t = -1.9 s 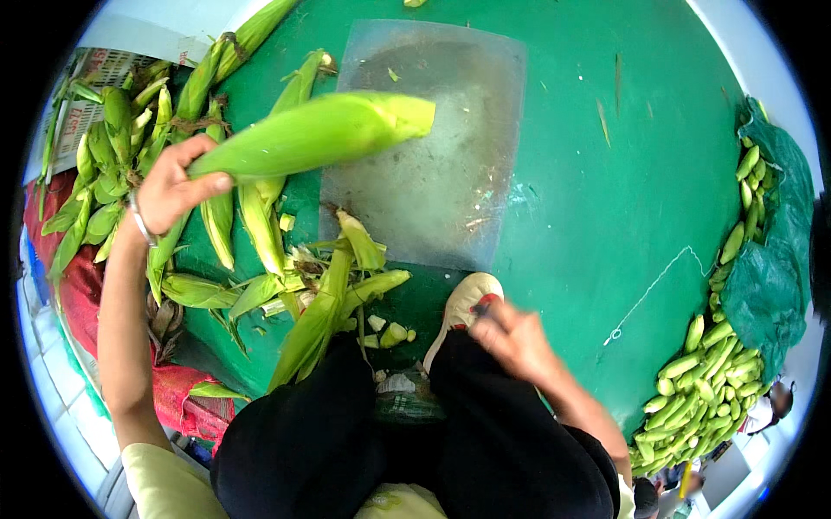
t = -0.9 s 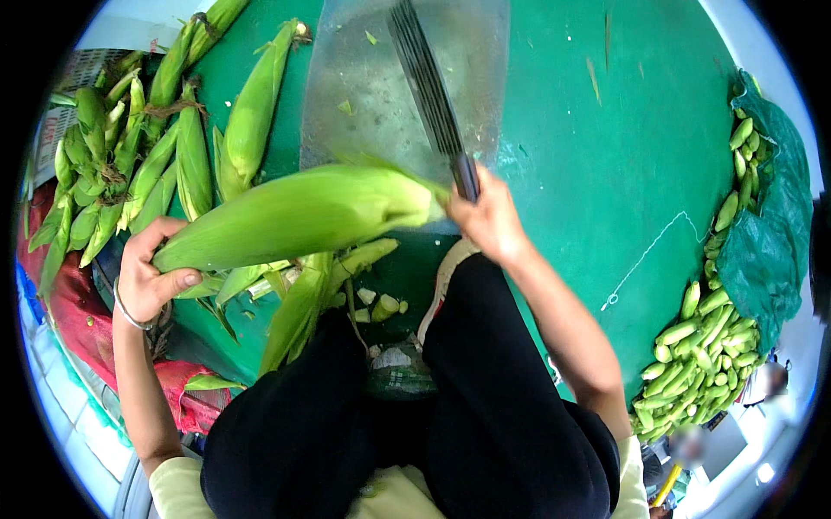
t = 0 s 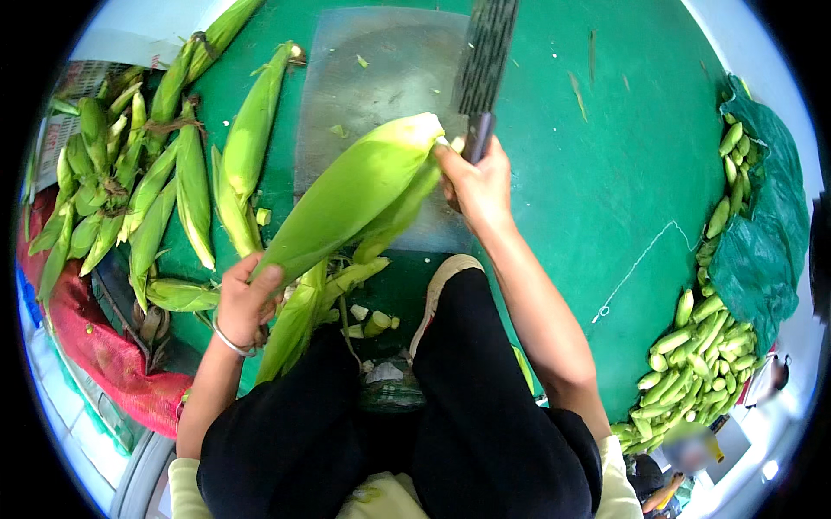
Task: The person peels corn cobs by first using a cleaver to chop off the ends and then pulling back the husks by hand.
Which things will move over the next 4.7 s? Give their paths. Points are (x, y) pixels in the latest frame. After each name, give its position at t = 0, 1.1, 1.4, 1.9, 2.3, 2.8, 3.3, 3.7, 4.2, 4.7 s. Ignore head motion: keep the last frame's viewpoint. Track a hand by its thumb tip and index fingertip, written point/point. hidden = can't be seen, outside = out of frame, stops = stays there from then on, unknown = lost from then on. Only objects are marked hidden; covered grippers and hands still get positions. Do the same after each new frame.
cleaver with dark handle: (486, 62) (420, 93) (468, 80) (434, 97) (451, 73) (458, 126) (467, 136) (418, 145) (390, 112) (375, 116)
green corn cob: (357, 188) (341, 149) (326, 126) (349, 129) (337, 133) (322, 120) hidden hidden hidden hidden
green corn cob: (255, 127) (255, 127) (255, 127) (255, 127) (255, 127) (255, 127) (245, 122) (141, 157) (266, 158) (255, 174)
left hand: (272, 267)/(274, 265) (286, 167)/(285, 198) (251, 110)/(244, 79) (316, 174)/(336, 108) (310, 172)/(340, 109) (310, 92)/(322, 87) (274, 121)/(241, 113) (134, 176)/(136, 154) (245, 168)/(254, 160) (240, 177)/(249, 169)
right hand: (435, 146)/(455, 152) (449, 156)/(459, 183) (489, 153)/(487, 187) (470, 187)/(479, 203) (456, 149)/(459, 173) (486, 197)/(480, 236) (495, 208)/(487, 244) (458, 243)/(463, 268) (422, 182)/(434, 209) (415, 166)/(423, 189)

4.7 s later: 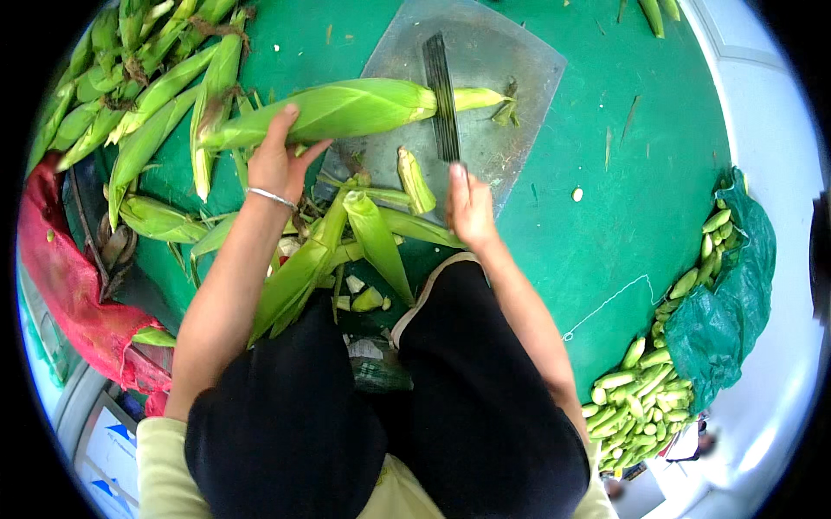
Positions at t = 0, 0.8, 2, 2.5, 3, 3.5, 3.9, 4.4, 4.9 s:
cleaver with dark handle: (441, 101) (298, 258) (469, 120) (477, 94) (427, 188) (457, 162) (448, 162) (474, 166) (449, 117)
green corn cob: (338, 110) (141, 139) (411, 109) (386, 115) (368, 26) outside outside hidden hidden
green corn cob: outside outside outside outside outside outside outside (326, 71) (343, 80)
left hand: (284, 110)/(289, 106) (74, 132)/(104, 98) (349, 141)/(360, 79) (350, 138)/(341, 104) (317, 48)/(325, 51) outside outside (280, 47)/(292, 47) (259, 44)/(275, 54)
right hand: (467, 159)/(459, 182) (358, 291)/(380, 328) (473, 193)/(467, 217) (478, 160)/(461, 195) (454, 233)/(457, 240) (471, 239)/(470, 257) (468, 248)/(466, 272) (485, 268)/(477, 285) (460, 194)/(457, 221)

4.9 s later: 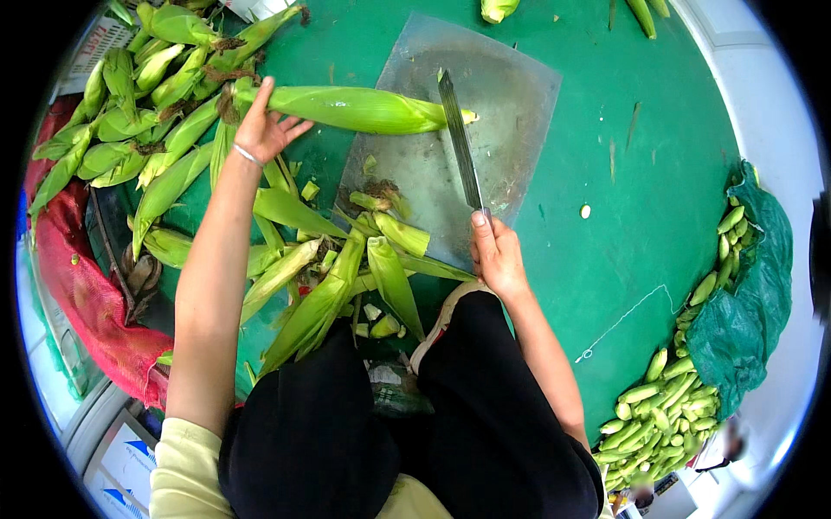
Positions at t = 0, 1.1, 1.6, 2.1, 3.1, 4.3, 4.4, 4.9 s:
cleaver with dark handle: (460, 140) (452, 127) (443, 131) (339, 234) (415, 184) (433, 180) (488, 163) (477, 135)
green corn cob: (357, 110) (365, 145) (363, 117) (279, 116) (359, 211) (254, 154) (347, 129) (398, 164)
left hand: (274, 79)/(290, 88) (284, 149)/(297, 148) (286, 130)/(300, 131) (184, 135)/(202, 129) (347, 153)/(370, 158) (267, 134)/(263, 128) (356, 148)/(338, 117) (372, 198)/(372, 145)
right hand: (476, 215)/(475, 242) (472, 171)/(463, 216) (470, 183)/(450, 221) (395, 281)/(402, 316) (433, 278)/(402, 214) (486, 293)/(500, 276) (493, 294)/(503, 280) (484, 220)/(484, 239)

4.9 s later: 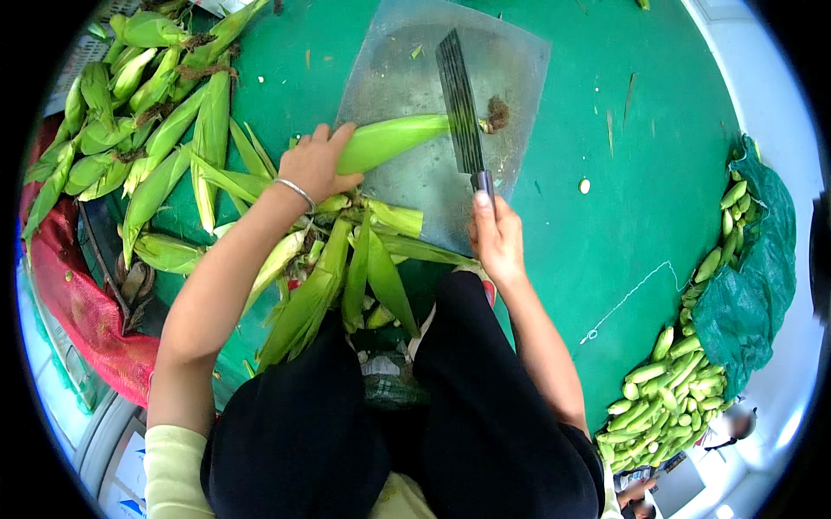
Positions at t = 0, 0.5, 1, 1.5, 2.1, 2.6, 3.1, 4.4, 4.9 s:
cleaver with dark handle: (461, 106) (444, 111) (461, 103) stops
green corn cob: (377, 143) (346, 127) (346, 185) (312, 163) (339, 193) (304, 158) (366, 190) (328, 187) (289, 156)
left hand: (354, 181)/(350, 127) (326, 165)/(323, 129) (363, 221)/(358, 150) (377, 198)/(375, 140) (352, 218)/(366, 155) (286, 165)/(282, 148) (403, 166)/(400, 166) (401, 203)/(395, 159) (255, 113)/(284, 104)
right hand: (474, 196)/(476, 216) (473, 182)/(462, 212) (391, 189)/(413, 223) (389, 221)/(412, 241) (378, 192)/(371, 164) (368, 127)/(353, 128) (459, 163)/(479, 151) (389, 161)/(392, 184) (346, 261)/(371, 157)

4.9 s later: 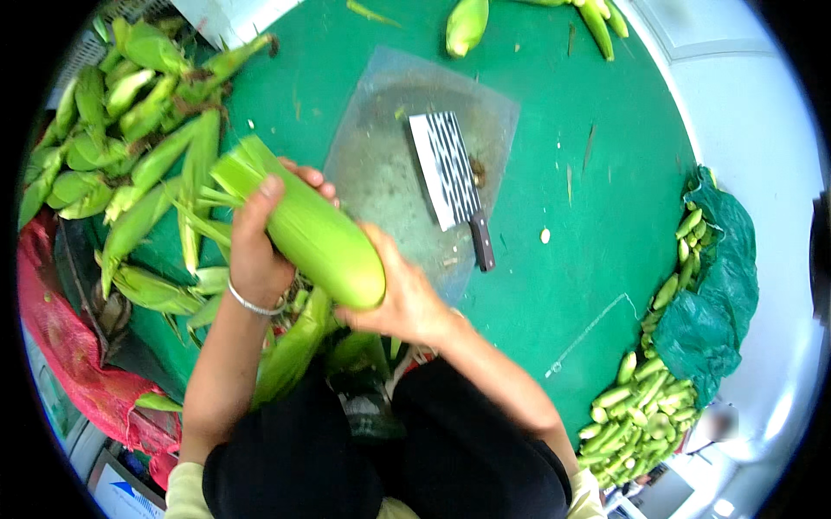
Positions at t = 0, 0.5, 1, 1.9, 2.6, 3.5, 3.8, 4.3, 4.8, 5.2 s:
cleaver with dark handle: (445, 171) (445, 171) (445, 171) (494, 178) (423, 174) (433, 196) (339, 285) (447, 171) (439, 162) (444, 182)
green corn cob: (309, 227) (279, 212) (553, 103) (597, 64) stops
green corn cob: (199, 175) (199, 175) (204, 159) (297, 161) (329, 194) (227, 136) (352, 148) (375, 166) (361, 170) (357, 228)
left hand: (272, 176)/(295, 168) (206, 136)/(227, 150) (218, 168)/(186, 156) (219, 172)/(233, 144) (279, 204)/(284, 183) (235, 43)/(235, 47) (430, 178)/(426, 142) (332, 199)/(347, 145) (322, 200)/(337, 149) (321, 272)/(324, 198)
right hand: (343, 316)/(365, 221) (362, 304)/(387, 212) (568, 108)/(562, 108) (472, 283)/(485, 276) (435, 245)/(449, 249) (458, 274)/(475, 267) (397, 347)/(408, 329) (450, 240)/(448, 260) (450, 222)/(444, 259) (469, 231)/(469, 250)

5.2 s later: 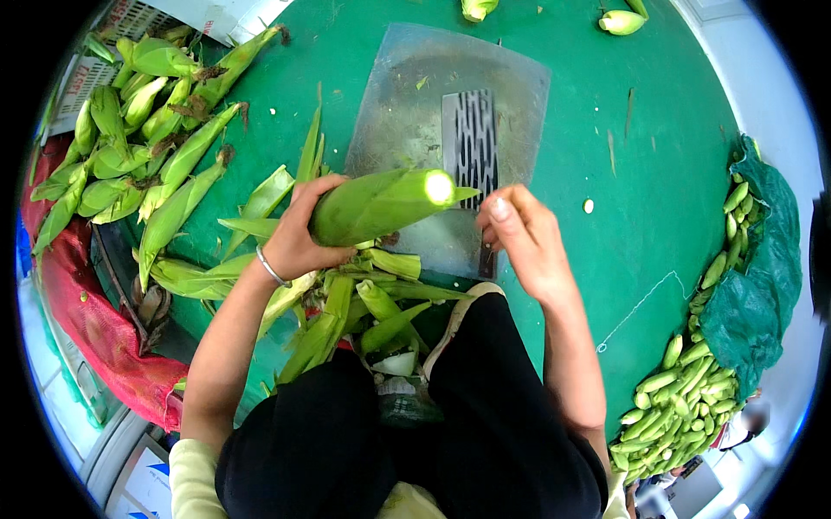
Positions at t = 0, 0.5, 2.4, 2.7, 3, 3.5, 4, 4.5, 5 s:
cleaver with dark handle: (471, 149) (471, 149) (471, 149) (471, 149) (471, 149) (471, 149) (471, 149) (466, 153) (377, 177)
green corn cob: (379, 205) (356, 191) (427, 259) (411, 262) (374, 255) (331, 260) (574, 14) outside outside
bunch of loose corn husks: (296, 283) (296, 283) (296, 283) (296, 283) (296, 283) (296, 283) (297, 265) (235, 317) (325, 429)
left hand: (347, 252)/(344, 178) (382, 224)/(359, 164) (373, 218)/(388, 203) (412, 257)/(402, 206) (385, 263)/(357, 205) (251, 146)/(273, 150) (382, 317)/(401, 258) (293, 295)/(284, 265) (266, 391)/(260, 384)
right hand: (491, 199)/(497, 221) (374, 202)/(375, 232) (388, 283)/(431, 235) (395, 239)/(427, 235) (400, 273)/(375, 274) (361, 337)/(357, 252) (596, 52)/(597, 45) (491, 232)/(497, 220) (452, 264)/(456, 267)

